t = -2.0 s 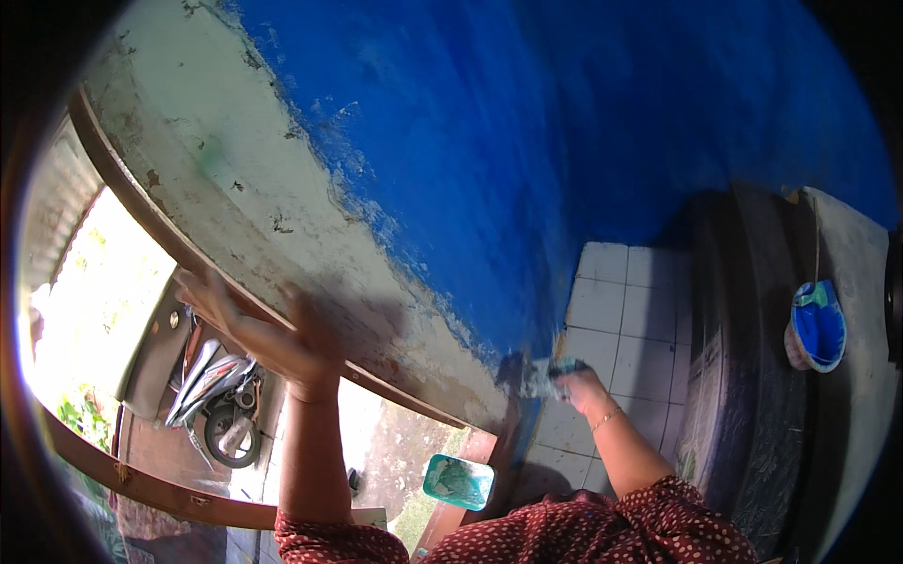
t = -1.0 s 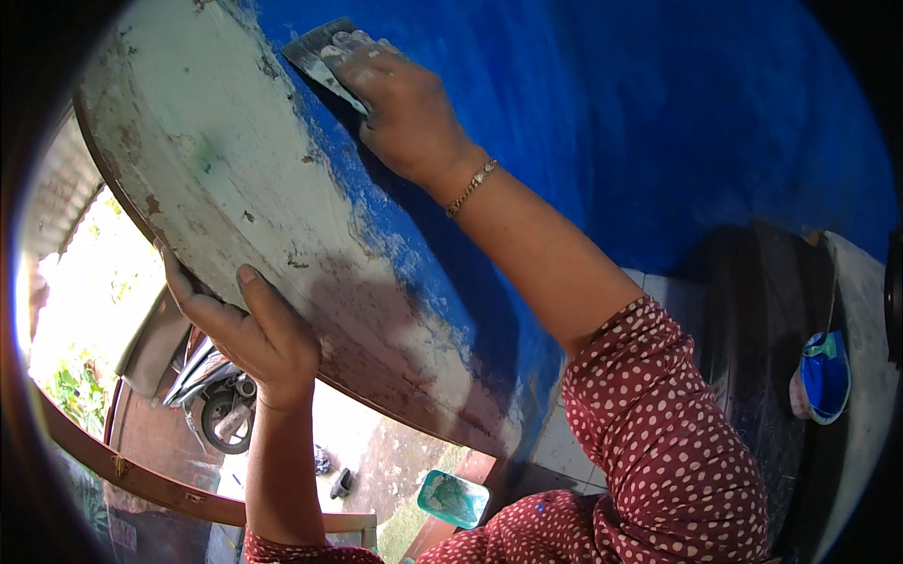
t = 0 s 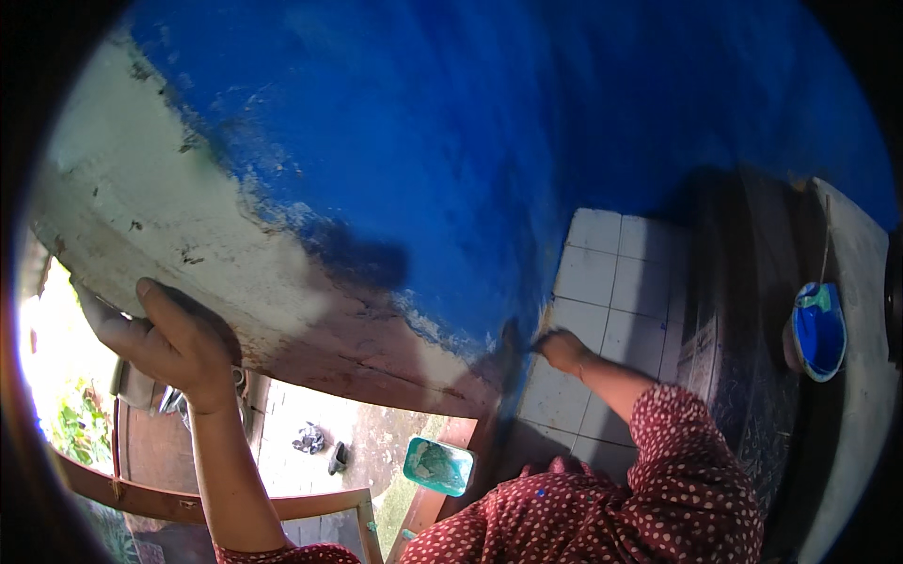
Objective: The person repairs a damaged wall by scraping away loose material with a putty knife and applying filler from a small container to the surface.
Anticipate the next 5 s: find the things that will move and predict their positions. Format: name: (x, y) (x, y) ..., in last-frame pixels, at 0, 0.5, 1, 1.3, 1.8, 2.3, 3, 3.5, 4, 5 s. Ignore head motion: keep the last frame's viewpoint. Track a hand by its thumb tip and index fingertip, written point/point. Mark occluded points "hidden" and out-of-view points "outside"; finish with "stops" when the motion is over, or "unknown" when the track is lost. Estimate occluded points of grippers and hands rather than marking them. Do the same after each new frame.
flat putty knife smeared with filler: (540, 343) (496, 358) (436, 408) (434, 419) (428, 425) (422, 406) (454, 376) (424, 432) (380, 487) (319, 498)
left hand: (140, 283)/(84, 284) (302, 370)/(248, 356) (429, 408)/(465, 390) (428, 424)/(451, 397) (429, 432)/(442, 400) (421, 413)/(440, 380) (450, 374)/(479, 362) (423, 433)/(445, 423) (375, 484)/(397, 475) (316, 497)/(327, 486)
right hand: (534, 341)/(513, 335) (521, 377)/(518, 358) (496, 443)/(503, 380) (487, 451)/(497, 391) (467, 475)/(477, 406) (457, 455)/(459, 401) (478, 424)/(475, 396) (443, 470)/(440, 454) (419, 479)/(419, 486) (317, 375)/(312, 354)

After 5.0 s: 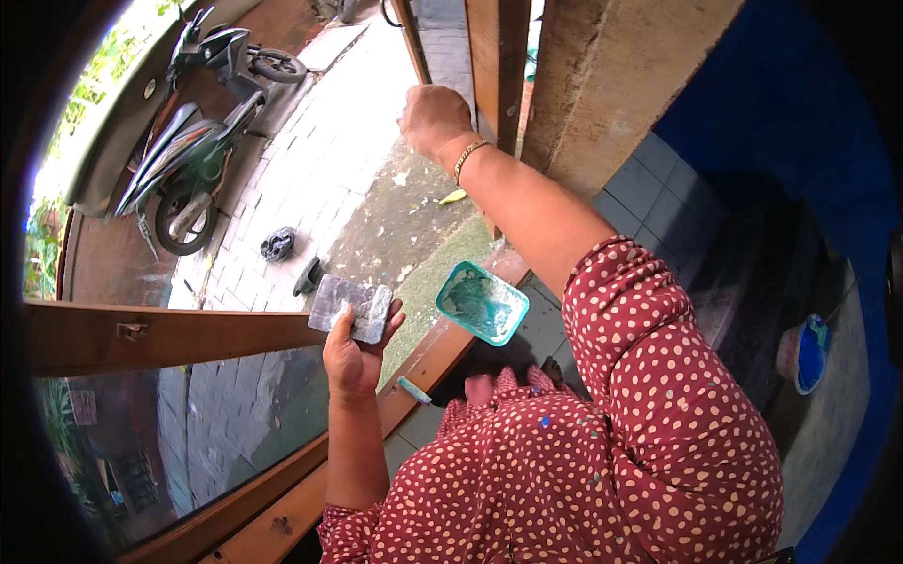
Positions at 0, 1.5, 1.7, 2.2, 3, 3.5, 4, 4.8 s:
flat putty knife smeared with filler: (350, 309) (496, 258) (518, 258) (586, 294) (649, 301) (652, 300) (664, 302) (657, 296)
left hand: (348, 306)/(366, 292) (481, 258)/(475, 265) (466, 268)/(463, 277) (522, 203)/(516, 178) unknown
right hand: (417, 129)/(414, 104) (516, 266)/(507, 268) (536, 263)/(527, 269) (603, 294)/(593, 298) (663, 302)/(656, 303) (664, 302)/(660, 301) (677, 305)/(671, 304) (671, 299)/(665, 297)

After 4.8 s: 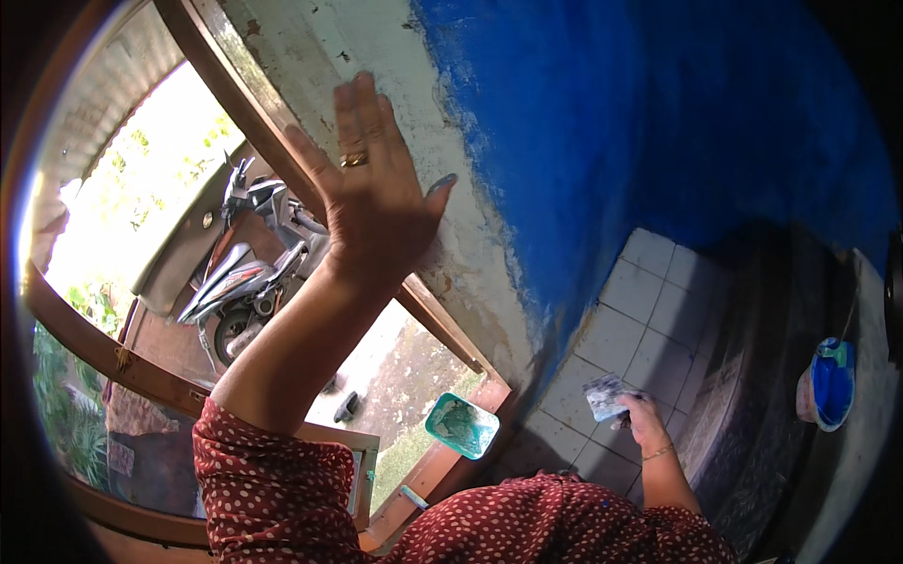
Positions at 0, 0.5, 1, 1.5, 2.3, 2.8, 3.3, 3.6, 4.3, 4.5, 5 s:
flat putty knife smeared with filler: (608, 398) (607, 399) (604, 401) (616, 408) (607, 405) (609, 398) (624, 396) (620, 398) (600, 399) (607, 405) (588, 392)
left hand: (445, 185)/(383, 107) (455, 180)/(410, 92) (445, 165)/(368, 85) (445, 185)/(365, 112) (422, 151)/(358, 65) (444, 73)/outside (481, 102)/(422, 18) (496, 171)/(456, 86) (449, 200)/(381, 112) (450, 220)/(391, 128) (469, 265)/(431, 185)
right hand: (622, 397)/(618, 397) (621, 398)/(617, 399) (617, 400)/(613, 402) (628, 407)/(625, 410) (621, 403)/(617, 404) (616, 402)/(616, 401) (634, 399)/(639, 395) (631, 401)/(636, 398) (611, 400)/(616, 395) (617, 405)/(622, 403) (595, 388)/(593, 382)

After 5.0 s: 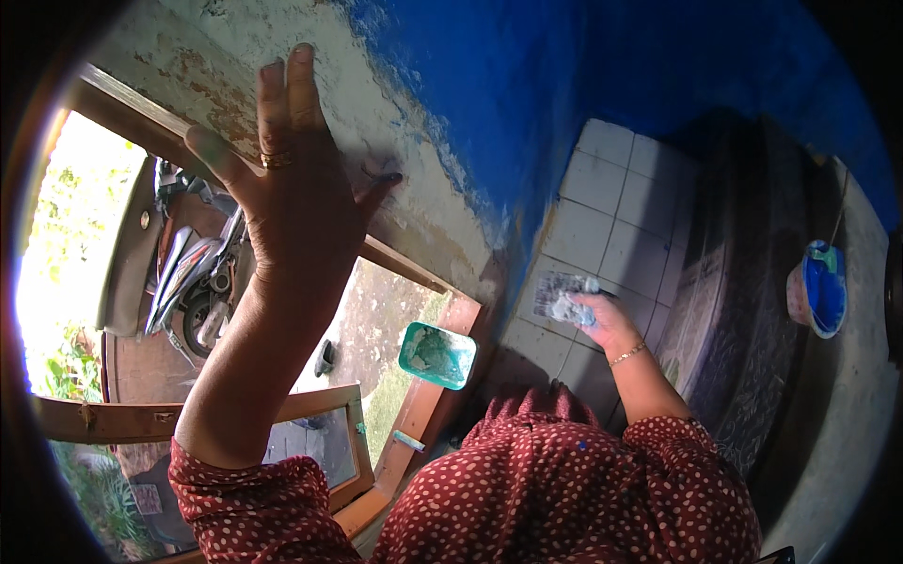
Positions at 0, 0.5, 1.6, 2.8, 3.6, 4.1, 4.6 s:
flat putty knife smeared with filler: (566, 299) (494, 231) (440, 341) (522, 257) (511, 242) (492, 215) (477, 188)
left hand: (388, 174)/(314, 86) (379, 353)/(333, 295) (332, 353)/(334, 362) (328, 394)/(348, 411) (384, 460)/(385, 466) (380, 449)/(374, 459) (371, 456)/(371, 463)
right hand: (573, 295)/(569, 287) (487, 249)/(487, 234) (451, 350)/(442, 336) (535, 256)/(533, 257) (509, 229)/(512, 232) (492, 208)/(500, 219) (481, 186)/(494, 192)

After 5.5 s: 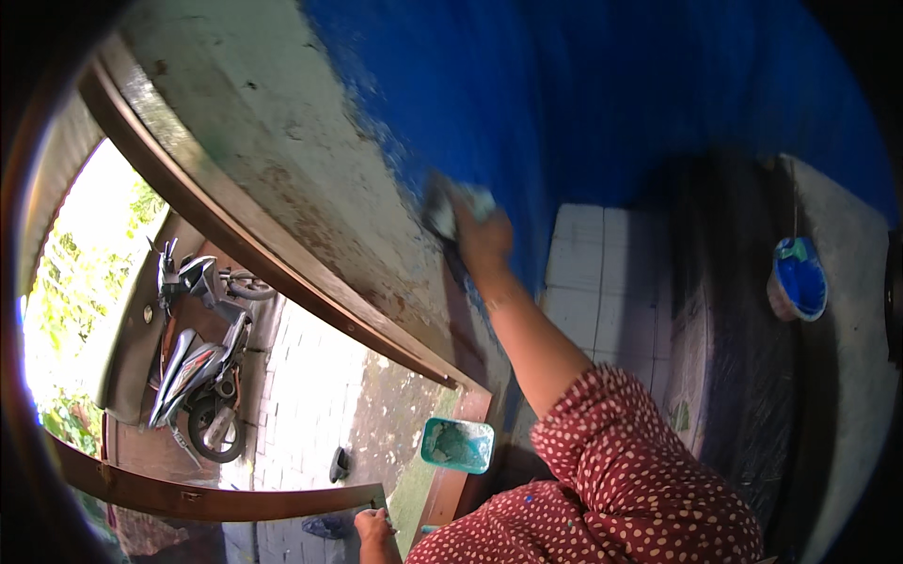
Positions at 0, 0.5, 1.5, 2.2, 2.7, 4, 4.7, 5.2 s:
flat putty knife smeared with filler: (454, 209) (416, 135) (425, 106) outside (359, 59) hidden (498, 206) (468, 246)
left hand: (383, 510)/(387, 517) (389, 503)/(390, 505) (388, 506)/(390, 511) (409, 506)/(406, 505) (444, 515)/(442, 515) (484, 526)/(489, 529) (481, 524)/(481, 524) (479, 549)/(485, 556)
right hand: (449, 193)/(475, 209) (418, 117)/(450, 141) (421, 90)/(449, 117) outside (376, 80)/(340, 50) outside (513, 223)/(493, 212) (474, 254)/(447, 245)

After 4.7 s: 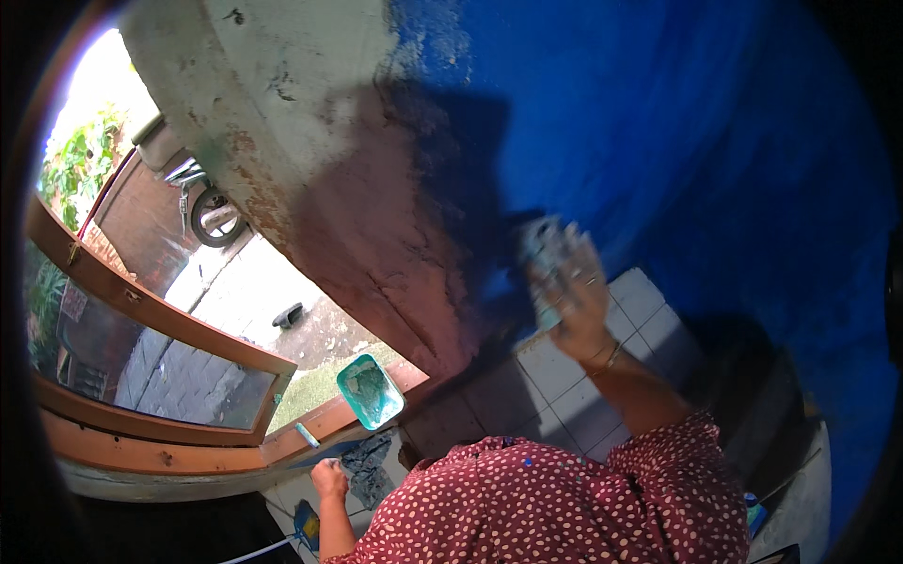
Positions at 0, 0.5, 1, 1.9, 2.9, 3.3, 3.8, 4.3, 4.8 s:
flat putty knife smeared with filler: (543, 268) (496, 268) (501, 296) (507, 327) (506, 255) (496, 308) (576, 325) (504, 353) (500, 390)
left hand: (338, 460)/(339, 461) (323, 473)/(323, 481) (314, 469)/(307, 466) (299, 471)/(295, 457) (288, 450)/(283, 432) (292, 444)/(286, 423) (304, 436)/(294, 408) (281, 449)/(272, 434) (296, 477)/(288, 466)
right hand: (543, 294)/(531, 272) (496, 278)/(476, 253) unknown

